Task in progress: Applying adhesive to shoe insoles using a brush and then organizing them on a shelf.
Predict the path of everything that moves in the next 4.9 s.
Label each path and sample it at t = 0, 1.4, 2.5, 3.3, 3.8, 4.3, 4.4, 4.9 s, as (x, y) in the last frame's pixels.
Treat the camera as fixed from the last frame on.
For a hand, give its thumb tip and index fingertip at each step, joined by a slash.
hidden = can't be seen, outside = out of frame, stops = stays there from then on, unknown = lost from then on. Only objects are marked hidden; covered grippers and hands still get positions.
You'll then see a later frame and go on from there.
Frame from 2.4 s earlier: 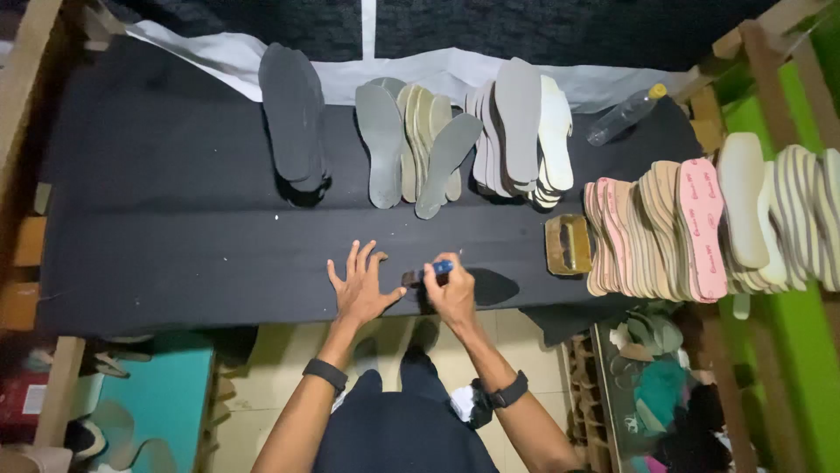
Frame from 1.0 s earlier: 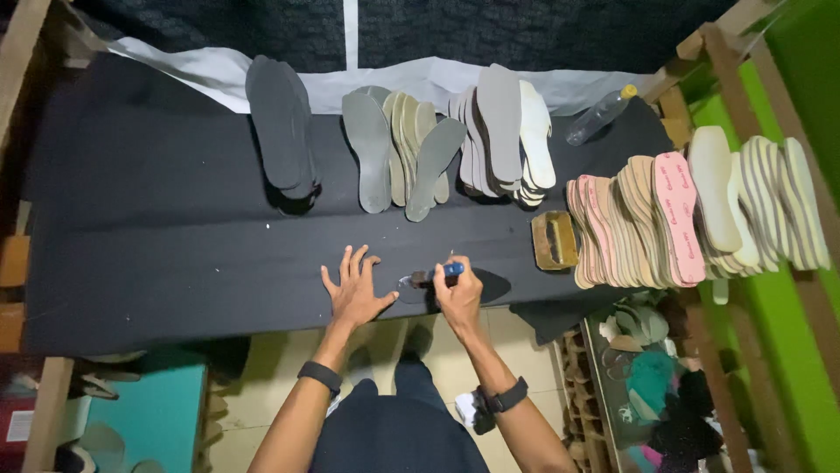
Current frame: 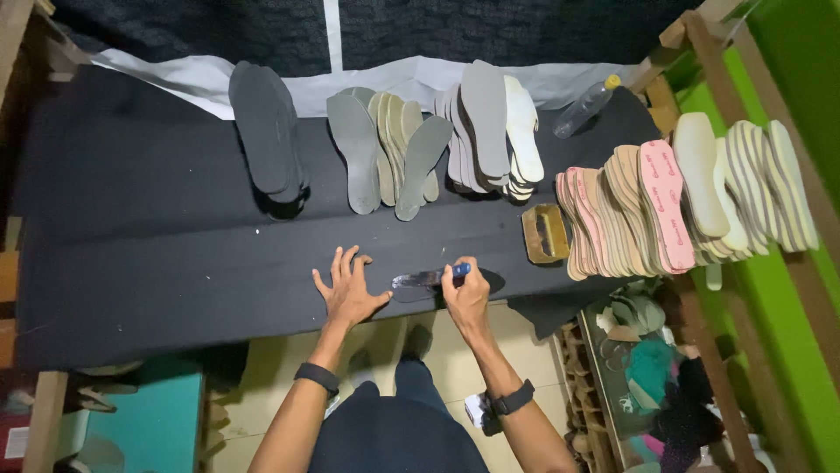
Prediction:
blue-handled glue brush: (446, 275) (415, 274) (421, 277) (456, 286) (445, 286) (434, 282) (428, 284) (425, 286)
left hand: (389, 298)/(369, 263) (391, 298)/(370, 262) (390, 299)/(370, 263) (393, 299)/(371, 264) (394, 299)/(372, 263) (406, 313)/(402, 279) stops
right hand: (448, 268)/(457, 266) (418, 266)/(428, 264) (421, 271)/(431, 268) (453, 280)/(463, 281) (443, 279)/(453, 279) (439, 276)/(449, 276) (430, 278)/(440, 276) (425, 279)/(435, 278)

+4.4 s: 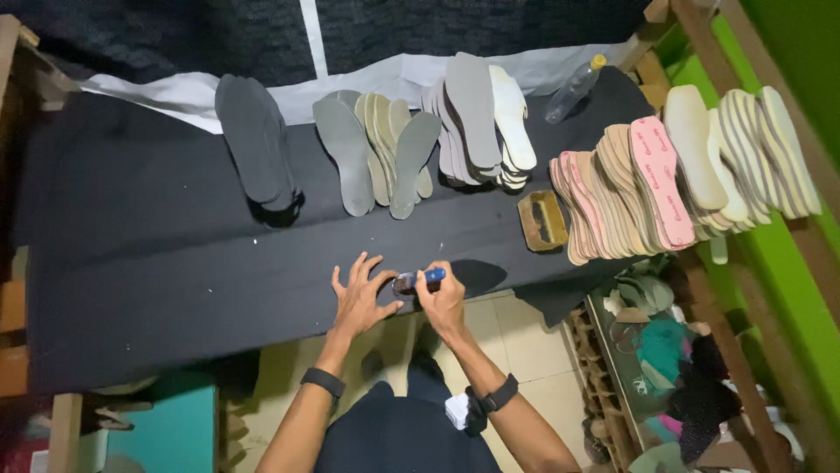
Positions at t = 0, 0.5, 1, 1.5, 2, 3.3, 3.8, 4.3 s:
black pointed insole: (450, 280) (449, 280) (450, 279) (451, 280) (458, 280) (439, 262) stops
left hand: (400, 308)/(395, 278) (398, 306)/(393, 277) (399, 304)/(395, 274) (394, 297)/(396, 277) (395, 281)/(391, 278) stops

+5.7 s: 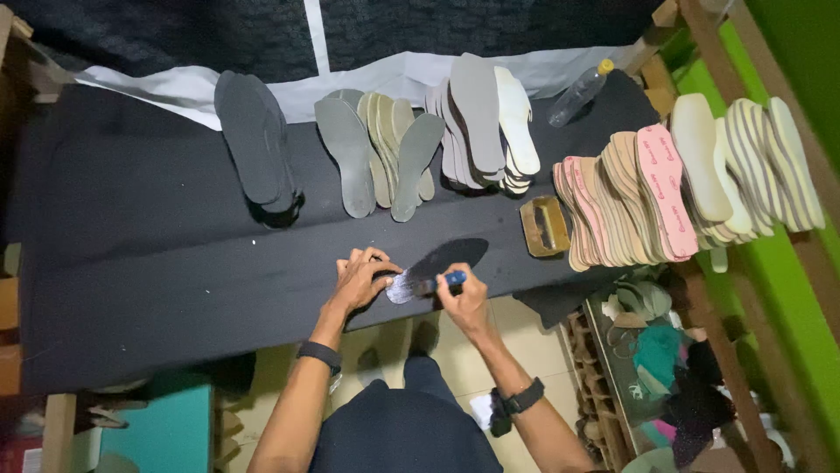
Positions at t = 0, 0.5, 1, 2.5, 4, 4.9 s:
blue-handled glue brush: (442, 281) (431, 280) (443, 263) (467, 230) (528, 245) (606, 226)
black pointed insole: (438, 267) (437, 266) (439, 262) (446, 256) (452, 262) (442, 285)
left hand: (392, 285)/(399, 273) (391, 283)/(398, 273) (393, 282)/(401, 271) (420, 282)/(412, 260) (421, 297)/(411, 266) (405, 308)/(400, 278)
right hand: (439, 277)/(447, 272) (426, 277)/(435, 272) (443, 256)/(452, 252) (462, 230)/(468, 227) (522, 241)/(531, 240) (613, 221)/(623, 225)

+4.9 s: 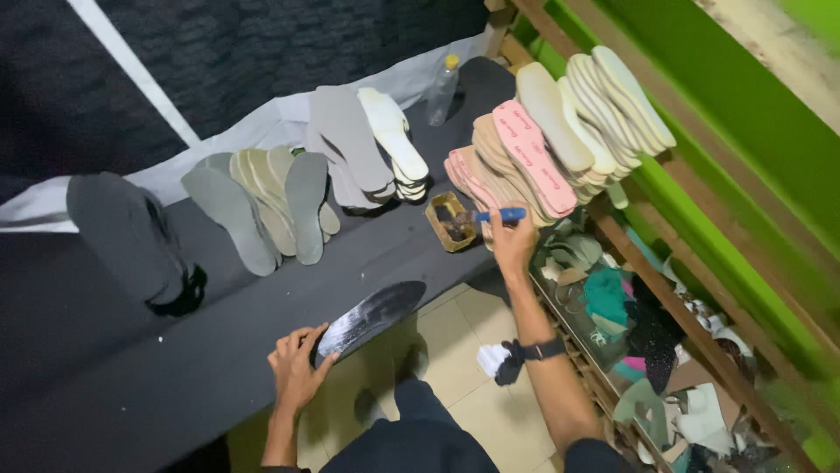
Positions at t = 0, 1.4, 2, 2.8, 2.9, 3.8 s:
blue-handled glue brush: (491, 215) (462, 221) stops
black pointed insole: (367, 319) (460, 341) outside outside outside outside
left hand: (337, 355)/(324, 328) (454, 374)/(428, 345) outside outside outside outside
right hand: (495, 210)/(506, 210) (476, 348)/(472, 355) outside outside outside outside

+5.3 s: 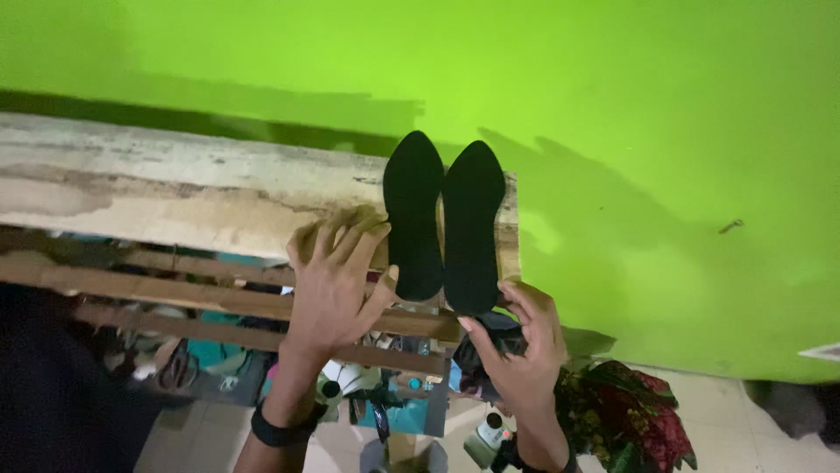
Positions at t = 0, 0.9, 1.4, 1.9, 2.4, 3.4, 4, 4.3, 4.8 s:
left hand: (391, 271)/(381, 224) outside outside unknown
right hand: (469, 320)/(504, 286) outside outside outside outside unknown

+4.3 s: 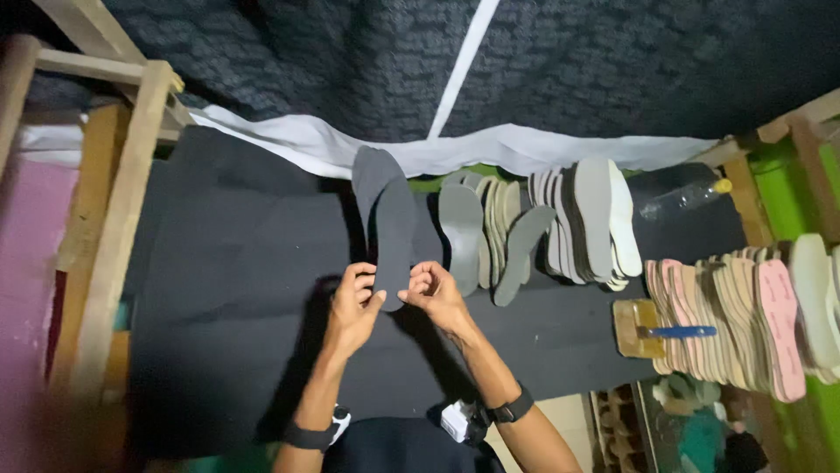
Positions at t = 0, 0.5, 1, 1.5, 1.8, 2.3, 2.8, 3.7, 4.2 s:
blue-handled glue brush: (673, 332) (673, 332) (673, 332) (673, 332) (676, 324) (718, 331) (717, 338) (681, 359) (620, 376)
dark gray insole: (394, 244) (514, 324) (592, 376) (585, 381) (582, 378) (582, 380) (583, 379) (588, 385) (587, 392)
left hand: (384, 293)/(373, 268) (468, 349)/(473, 327) (570, 413)/(571, 373) (564, 404)/(543, 367) (560, 403)/(541, 367) (562, 404)/(540, 367) (563, 404)/(543, 370) (564, 419)/(550, 379) (562, 414)/(555, 381)
right hand: (402, 294)/(411, 274) (559, 302)/(555, 296) (618, 370)/(618, 355) (707, 371)/(710, 363) (701, 342)/(710, 332) (757, 343)/(753, 339) (757, 350)/(754, 342) (727, 373)/(722, 369) (654, 389)/(653, 385)

